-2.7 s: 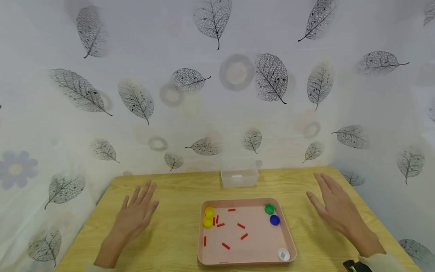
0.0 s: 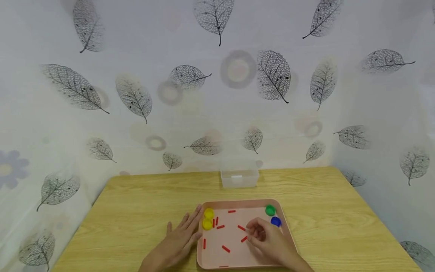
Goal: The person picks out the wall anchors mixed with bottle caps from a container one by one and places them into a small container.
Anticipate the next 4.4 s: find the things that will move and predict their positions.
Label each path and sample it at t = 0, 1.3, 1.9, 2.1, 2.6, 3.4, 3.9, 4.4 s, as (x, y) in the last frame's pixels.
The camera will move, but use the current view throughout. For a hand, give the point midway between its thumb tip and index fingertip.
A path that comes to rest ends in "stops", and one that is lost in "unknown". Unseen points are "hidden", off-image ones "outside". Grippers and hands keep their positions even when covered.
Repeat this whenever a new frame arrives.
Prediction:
red wall anchor: (244, 240) (244, 241) (246, 232) (246, 226) (249, 210) (250, 188) (246, 177) (242, 170)
right hand: (247, 235) (245, 242) (248, 235) (249, 229) (251, 212) (252, 190) (248, 179) (244, 172)

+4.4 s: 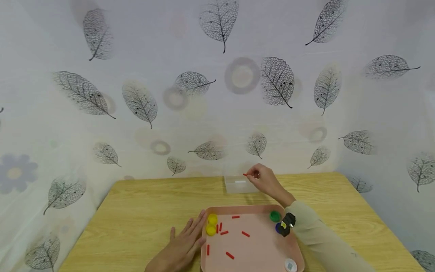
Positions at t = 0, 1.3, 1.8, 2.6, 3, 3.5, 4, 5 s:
right hand: (248, 176) (244, 174) (247, 175) (254, 192) (258, 206) (251, 217) (247, 229) (247, 237)

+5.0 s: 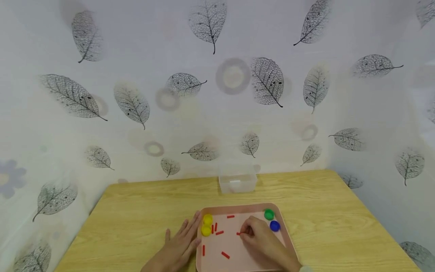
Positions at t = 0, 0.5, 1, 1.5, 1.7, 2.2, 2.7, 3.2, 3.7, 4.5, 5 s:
red wall anchor: (240, 233) (240, 234) (238, 228) (242, 210) (244, 198) (241, 180) (238, 173) (235, 173) hidden hidden hidden
right hand: (241, 235) (241, 235) (240, 231) (244, 211) (245, 201) (242, 182) (239, 175) (236, 175) (237, 176) (239, 186) (238, 197)

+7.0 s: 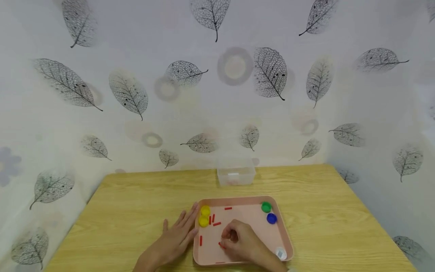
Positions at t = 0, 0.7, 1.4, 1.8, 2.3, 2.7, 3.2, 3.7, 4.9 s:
red wall anchor: (222, 245) (222, 244) (221, 244) (220, 242) (221, 225) (224, 205) (228, 182) (230, 168) hidden
right hand: (222, 240) (221, 247) (221, 246) (220, 243) (221, 227) (224, 207) (228, 184) (231, 170) (236, 169)

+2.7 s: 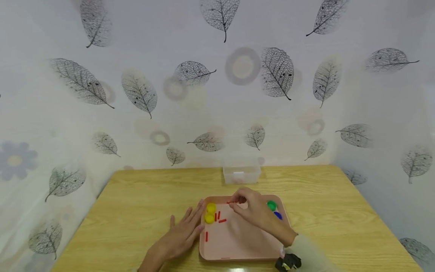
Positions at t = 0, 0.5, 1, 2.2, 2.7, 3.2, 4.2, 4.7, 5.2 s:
red wall anchor: (230, 202) (234, 181) (236, 167) hidden hidden hidden hidden hidden hidden
right hand: (230, 205) (234, 183) (237, 169) (241, 167) (242, 174) (239, 186) (217, 224) (210, 234) (207, 237)

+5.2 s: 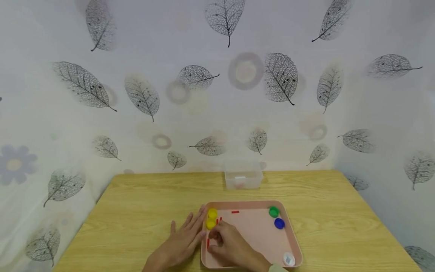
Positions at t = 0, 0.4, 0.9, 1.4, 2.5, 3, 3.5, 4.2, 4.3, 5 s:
red wall anchor: (208, 243) (208, 243) (209, 245) (216, 237) (235, 215) (239, 206) (243, 192) (246, 175) (246, 174) (243, 168)
right hand: (208, 243) (206, 244) (205, 246) (214, 241) (233, 218) (238, 209) (243, 195) (245, 178) (245, 176) (243, 169)

